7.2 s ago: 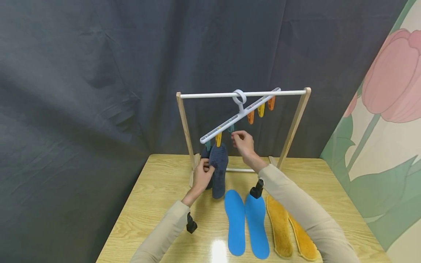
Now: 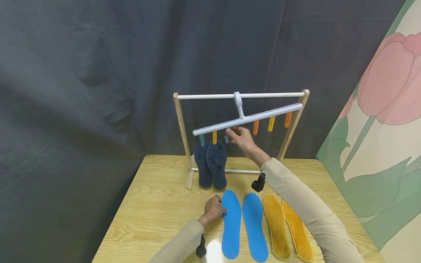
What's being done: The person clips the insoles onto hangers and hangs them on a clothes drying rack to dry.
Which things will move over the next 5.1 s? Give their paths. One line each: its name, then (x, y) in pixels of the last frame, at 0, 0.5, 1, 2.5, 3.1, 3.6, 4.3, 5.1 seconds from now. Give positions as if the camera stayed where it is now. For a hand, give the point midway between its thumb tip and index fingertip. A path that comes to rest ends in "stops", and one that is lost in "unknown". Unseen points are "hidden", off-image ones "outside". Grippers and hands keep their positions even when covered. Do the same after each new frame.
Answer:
bright blue insole: (232, 224) (232, 223) (229, 221) (222, 194) (222, 184) (224, 179) (225, 173) (226, 168)
left hand: (228, 207) (231, 203) (231, 200) (225, 177) (223, 169) (224, 163) (225, 158) (224, 154)

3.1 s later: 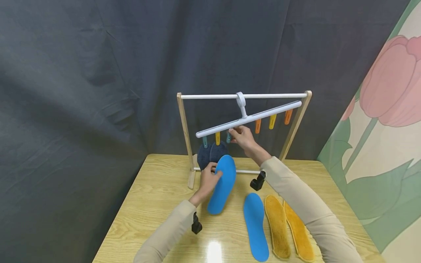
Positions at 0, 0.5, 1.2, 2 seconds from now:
bright blue insole: (224, 184) (226, 178) (227, 173) (228, 168)
left hand: (225, 169) (226, 163) (227, 158) (226, 154)

